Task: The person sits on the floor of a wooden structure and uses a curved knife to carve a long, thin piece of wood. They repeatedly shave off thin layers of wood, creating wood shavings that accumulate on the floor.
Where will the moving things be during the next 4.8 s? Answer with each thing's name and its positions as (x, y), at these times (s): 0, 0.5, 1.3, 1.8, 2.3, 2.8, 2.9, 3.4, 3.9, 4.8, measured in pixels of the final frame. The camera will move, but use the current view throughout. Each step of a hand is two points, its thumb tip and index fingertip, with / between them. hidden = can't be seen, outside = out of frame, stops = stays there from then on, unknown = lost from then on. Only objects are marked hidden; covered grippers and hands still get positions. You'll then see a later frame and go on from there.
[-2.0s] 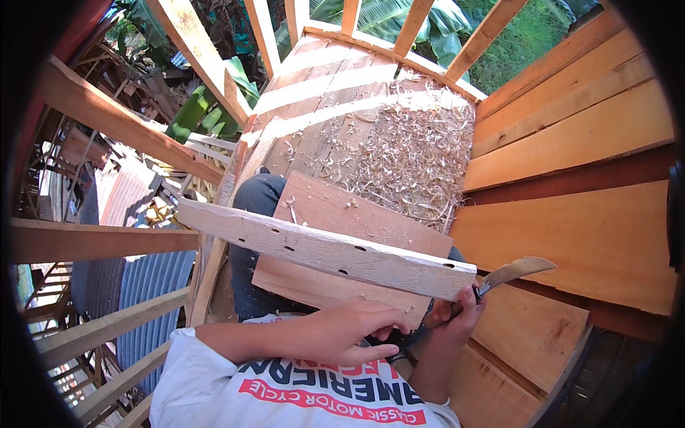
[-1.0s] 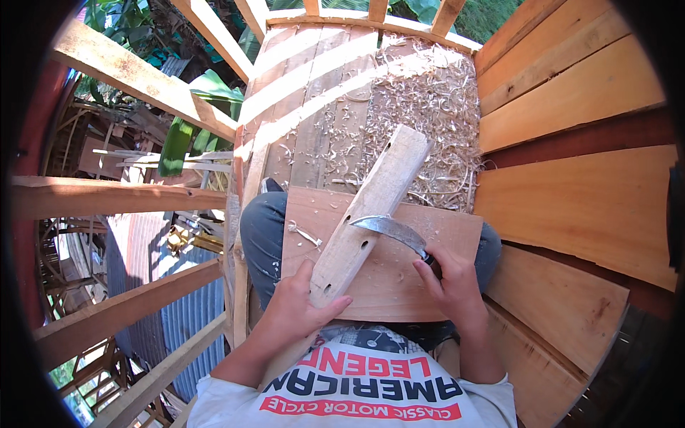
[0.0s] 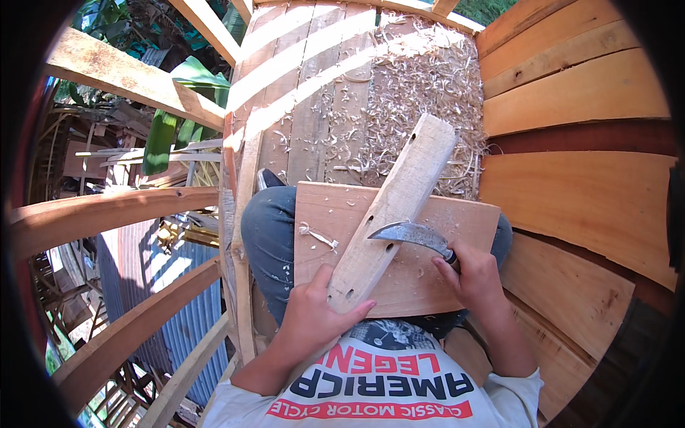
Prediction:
long pale wooden slat with holes: (371, 244) (370, 244) (372, 248) (375, 248) (385, 254) (370, 247) (373, 249) (392, 246) (408, 251) (391, 235)
curved knife with black handle: (423, 235) (420, 226) (452, 174) (424, 237) (495, 131) (435, 237) (432, 240) (397, 274) (415, 265) (403, 240)
left hand: (371, 304)/(341, 280) (370, 302)/(339, 279) (368, 311)/(343, 286) (372, 312)/(346, 288) (372, 318)/(352, 293) (362, 311)/(343, 288) (355, 311)/(340, 287) (375, 326)/(387, 289) (392, 334)/(397, 290) (366, 333)/(381, 283)
right hand: (437, 262)/(448, 256) (451, 235)/(455, 235) (478, 190)/(487, 199) (454, 243)/(461, 246) (503, 168)/(508, 181) (451, 249)/(459, 259) (443, 258)/(452, 266) (417, 275)/(430, 283) (456, 246)/(460, 259) (415, 259)/(433, 260)

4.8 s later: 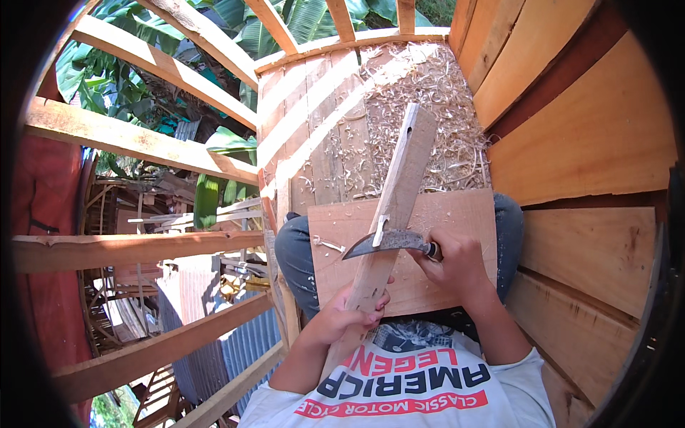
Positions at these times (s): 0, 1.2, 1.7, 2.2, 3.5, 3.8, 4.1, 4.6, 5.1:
long pale wooden slat with holes: (386, 235) (407, 253) (408, 255) (409, 247) (413, 255) stops
curved knife with black handle: (400, 239) (418, 249) (407, 271) (433, 218) (425, 231) (412, 261) (432, 227) (429, 220) (432, 225)
left hand: (374, 322)/(389, 280) (380, 348)/(407, 295) (380, 348)/(406, 298) (379, 347)/(408, 296) (386, 347)/(410, 298) (386, 347)/(410, 300) (384, 345)/(410, 299) (382, 340)/(408, 293) (375, 344)/(411, 297)
right hand: (414, 253)/(433, 252) (442, 285)/(436, 277) (437, 297)/(427, 291) (444, 258)/(444, 245) (446, 268)/(437, 265) (441, 288)/(433, 281) (454, 256)/(446, 254) (445, 255)/(439, 250) (451, 260)/(443, 256)

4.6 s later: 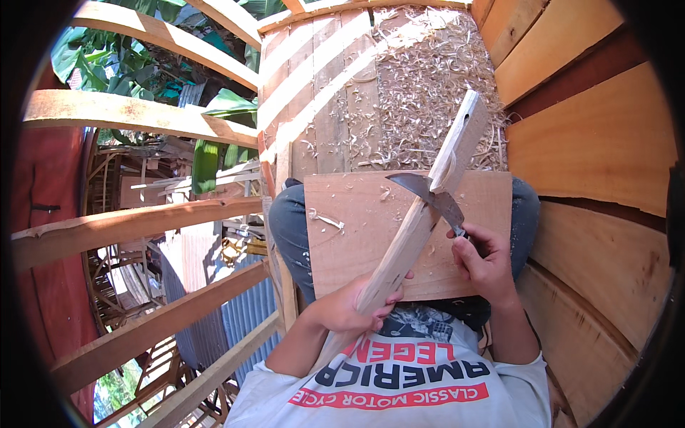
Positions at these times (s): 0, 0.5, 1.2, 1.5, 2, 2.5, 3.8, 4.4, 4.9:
long pale wooden slat with holes: (413, 233) (418, 235) (422, 237) (429, 238) (424, 238) (424, 239) (411, 238) stops
curved knife with black handle: (440, 200) (443, 206) (452, 199) (410, 262) (467, 188) (473, 180) (448, 207) (440, 204) (449, 204)
left hand: (379, 328)/(411, 278) (371, 332)/(413, 283) (371, 335)/(413, 285) (374, 337)/(414, 288) (372, 336)/(415, 287) (370, 341)/(415, 290) (367, 330)/(406, 281) (366, 335)/(403, 282) (362, 337)/(403, 284)
right hand: (455, 242)/(449, 234) (461, 248)/(451, 241) (473, 254)/(461, 249) (459, 268)/(449, 275) (472, 250)/(461, 265) (480, 242)/(470, 254) (463, 242)/(467, 236) (447, 239)/(463, 243) (445, 239)/(463, 243)

